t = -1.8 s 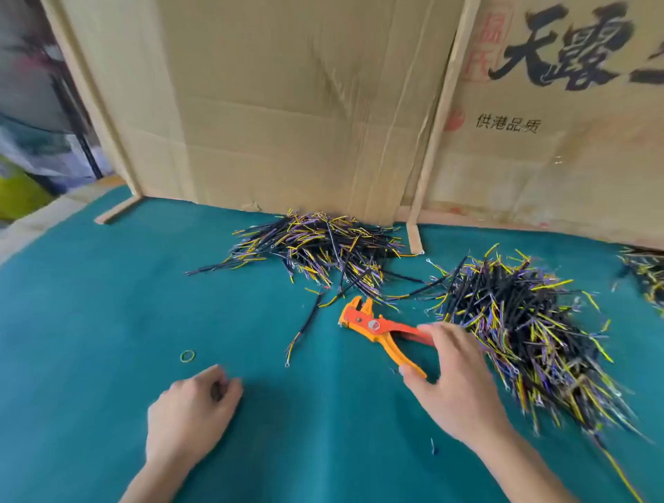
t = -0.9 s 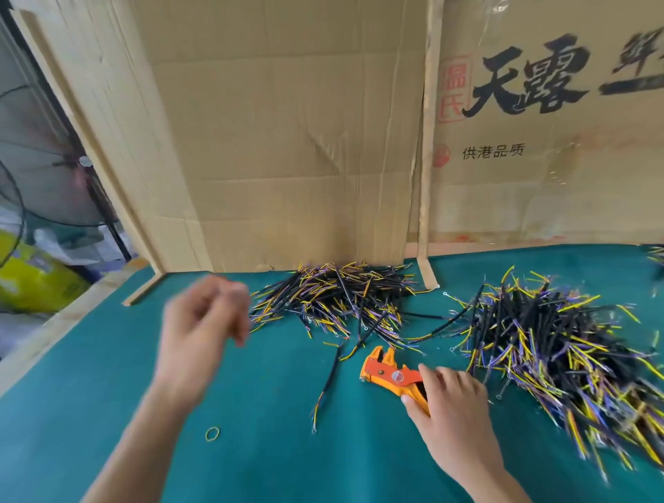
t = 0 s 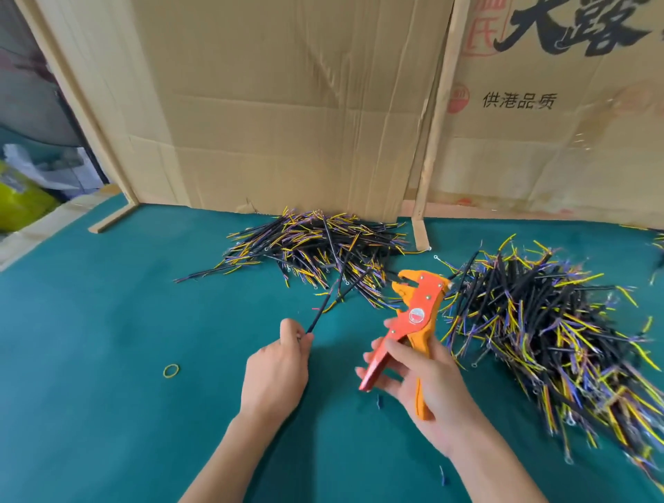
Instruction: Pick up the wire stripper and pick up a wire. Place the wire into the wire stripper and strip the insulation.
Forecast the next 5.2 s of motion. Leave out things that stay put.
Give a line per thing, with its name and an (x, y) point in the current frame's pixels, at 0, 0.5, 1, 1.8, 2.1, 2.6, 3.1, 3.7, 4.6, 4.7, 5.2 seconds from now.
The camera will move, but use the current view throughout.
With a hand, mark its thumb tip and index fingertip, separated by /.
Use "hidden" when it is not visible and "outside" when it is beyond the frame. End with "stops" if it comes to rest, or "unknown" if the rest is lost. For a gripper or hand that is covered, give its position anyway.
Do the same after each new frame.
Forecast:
orange wire stripper: (414, 326) (396, 298) (428, 292) (402, 295) (355, 310) (356, 302) (361, 302) (363, 308) (356, 305) (361, 303) (350, 306)
black cable with yellow and purple leads: (310, 329) (334, 330) (365, 313) (350, 314) (312, 318) (315, 315) (319, 310) (322, 311) (307, 341) (306, 343) (305, 348)
left hand: (308, 336)/(295, 342) (331, 339)/(319, 341) (380, 298)/(392, 295) (356, 305)/(364, 299) (319, 315)/(320, 313) (325, 313)/(318, 314) (326, 313)/(327, 312) (324, 318)/(325, 318) (321, 312)/(320, 311) (321, 313)/(321, 310) (320, 310)/(323, 306)
right hand: (382, 347)/(379, 330) (375, 315)/(360, 292) (406, 305)/(389, 284) (383, 314)/(366, 295) (338, 329)/(323, 313) (338, 320)/(322, 309) (344, 318)/(325, 306) (346, 326)/(328, 313) (339, 326)/(324, 303) (341, 325)/(327, 303) (335, 329)/(322, 306)

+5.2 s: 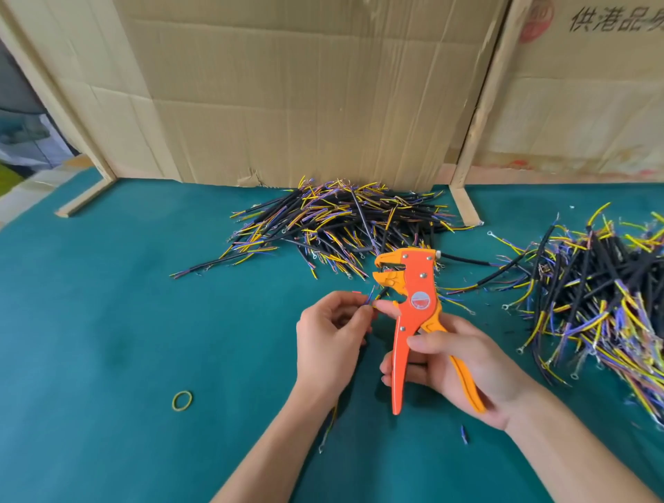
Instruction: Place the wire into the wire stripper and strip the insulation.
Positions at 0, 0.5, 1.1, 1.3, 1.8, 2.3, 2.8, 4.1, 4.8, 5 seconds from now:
orange wire stripper: (419, 310) (464, 291) (443, 299) (438, 301) (434, 303) (422, 319) (425, 319) (435, 308) (420, 319) (422, 320)
black cable with yellow and purple leads: (356, 363) (370, 371) (369, 364) (366, 364) (355, 359) (345, 368) (342, 379) (332, 313) (328, 307) (334, 305)
left hand: (366, 309)/(371, 305) (379, 318)/(383, 305) (381, 311)/(368, 287) (383, 311)/(379, 292) (376, 304)/(372, 294) (359, 297)/(361, 290) (361, 298)/(367, 291) (366, 295)/(364, 283) (352, 291)/(362, 277) (356, 294)/(366, 278)
right hand: (406, 345)/(375, 308) (447, 313)/(407, 287) (432, 328)/(394, 298) (425, 330)/(391, 300) (417, 332)/(387, 301) (404, 346)/(383, 335) (402, 342)/(393, 340) (397, 338)/(426, 344) (403, 368)/(384, 341) (399, 366)/(388, 343)

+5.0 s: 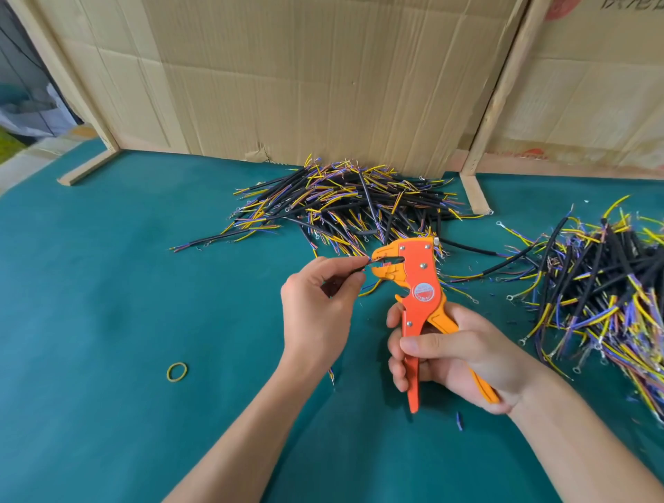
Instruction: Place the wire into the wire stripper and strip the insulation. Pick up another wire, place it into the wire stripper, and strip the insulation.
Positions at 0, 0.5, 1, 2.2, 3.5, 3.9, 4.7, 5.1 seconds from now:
orange wire stripper: (424, 303) (423, 304) (427, 303) (441, 294) (467, 283) (471, 279) (454, 288) (444, 297)
black cable with yellow and purple leads: (334, 285) (338, 292) (338, 294) (378, 322) (387, 293) (384, 299) (365, 327) (387, 343)
left hand: (357, 275)/(369, 259) (362, 279)/(355, 257) (360, 280)/(356, 256) (394, 266)/(401, 272) (391, 307)/(379, 308) (391, 310)/(378, 311) (388, 305)/(378, 299) (408, 314)/(404, 288)
right hand: (397, 348)/(388, 325) (396, 349)/(389, 330) (395, 339)/(399, 333) (412, 321)/(391, 304) (448, 311)/(407, 286) (452, 307)/(413, 271) (440, 323)/(390, 289) (433, 334)/(383, 294)

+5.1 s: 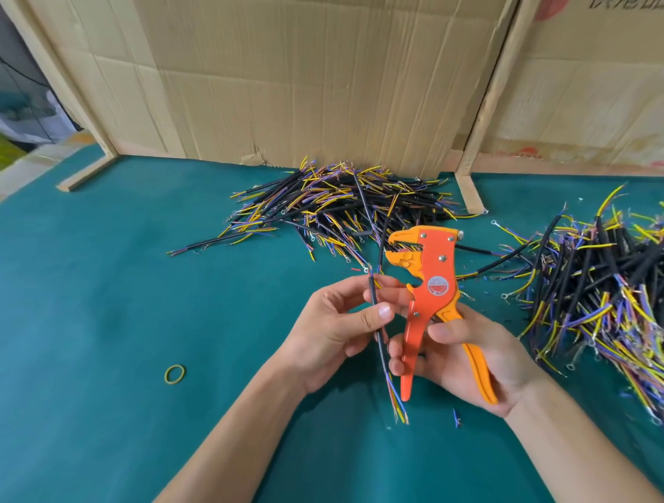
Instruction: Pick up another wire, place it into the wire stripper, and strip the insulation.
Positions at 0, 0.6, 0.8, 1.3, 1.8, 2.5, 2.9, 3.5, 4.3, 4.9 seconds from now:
orange wire stripper: (436, 296) (449, 289) (443, 291) (450, 286) (434, 302) (429, 315) (428, 314) (434, 312) (438, 306) (455, 286)
black cable with yellow and purple leads: (381, 342) (362, 311) (367, 314) (378, 288) (362, 273) (336, 291) (334, 293) (364, 276) (367, 277) (384, 300)
left hand: (400, 313)/(397, 288) (387, 312)/(373, 290) (386, 320)/(378, 296) (374, 291)/(397, 283) (348, 275)/(353, 264) (352, 276)/(360, 284) (353, 276)/(361, 287) (355, 271)/(358, 297) (358, 276)/(368, 292) (370, 314)/(390, 287)
right hand: (425, 333)/(377, 294) (426, 327)/(383, 281) (420, 325)/(386, 288) (425, 314)/(390, 279) (409, 316)/(377, 318) (398, 337)/(380, 341) (401, 344)/(390, 342) (398, 333)/(406, 344) (407, 328)/(408, 330) (421, 311)/(402, 284)

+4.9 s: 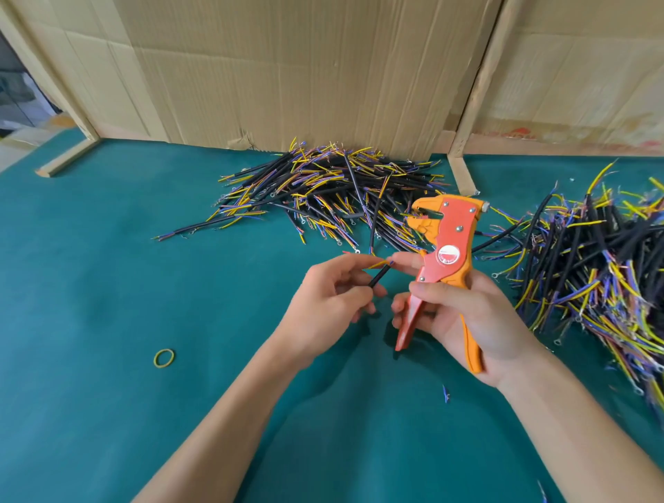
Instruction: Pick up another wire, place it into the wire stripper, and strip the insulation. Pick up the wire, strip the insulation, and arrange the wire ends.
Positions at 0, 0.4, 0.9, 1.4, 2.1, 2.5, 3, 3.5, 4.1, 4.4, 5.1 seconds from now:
orange wire stripper: (445, 264) (490, 251) (497, 250) (505, 251) (489, 255) (476, 258) (395, 310) (427, 276) (424, 278) (423, 279) (428, 275)
black cable with yellow and purple leads: (375, 281) (399, 283) (397, 277) (397, 257) (379, 242) (363, 242) (300, 268) (360, 289) (355, 292) (359, 298) (344, 315)
left hand: (361, 295)/(381, 267) (364, 320)/(374, 312) (358, 308)/(355, 311) (336, 266)/(348, 279) (327, 246)/(335, 239) (321, 237)/(317, 231) (267, 230)/(262, 233) (359, 267)/(366, 266) (352, 264)/(349, 269) (358, 263)/(352, 275) (368, 278)/(376, 289)
right hand: (412, 290)/(392, 264) (456, 264)/(430, 239) (465, 260)/(438, 236) (477, 259)/(446, 239) (465, 264)/(434, 246) (450, 275)/(422, 253) (381, 346)/(337, 322) (400, 303)/(369, 274) (396, 306)/(368, 280) (396, 305)/(366, 275) (400, 304)/(369, 270)

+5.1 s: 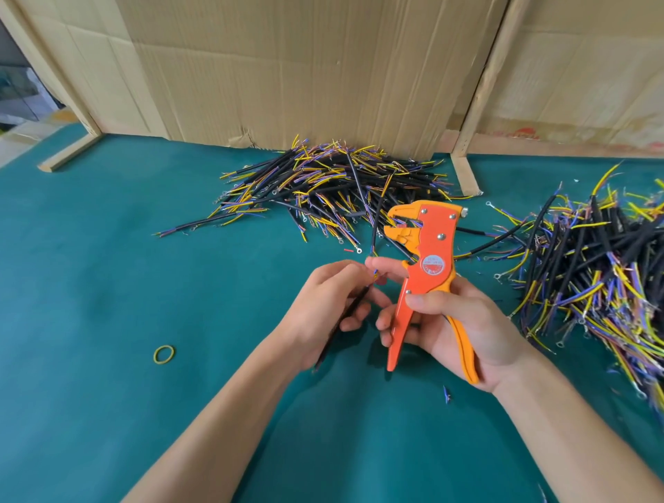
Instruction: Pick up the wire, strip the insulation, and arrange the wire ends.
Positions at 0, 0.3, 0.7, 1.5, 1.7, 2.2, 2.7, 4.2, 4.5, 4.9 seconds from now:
orange wire stripper: (431, 275) (425, 278) (431, 275) (428, 274) (425, 275) (431, 275) (415, 293) (425, 282) (427, 282) (445, 271)
black cable with yellow and purple leads: (344, 314) (342, 312) (340, 312) (337, 313) (337, 310) (340, 249) (331, 270) (340, 269) (355, 257) (345, 256)
left hand: (369, 277)/(377, 288) (372, 250)/(389, 287) (372, 276)/(384, 290) (359, 268)/(369, 273) (351, 264)/(359, 265) (335, 249)/(339, 258) (345, 254)/(351, 261) (350, 262)/(357, 260) (355, 263)/(362, 255) (347, 263)/(356, 257)
right hand: (401, 303)/(371, 269) (399, 305)/(367, 274) (403, 298)/(368, 268) (396, 302)/(377, 257) (395, 303)/(375, 259) (411, 297)/(379, 285) (390, 332)/(365, 316) (383, 303)/(423, 315) (395, 313)/(388, 300) (424, 286)/(391, 275)

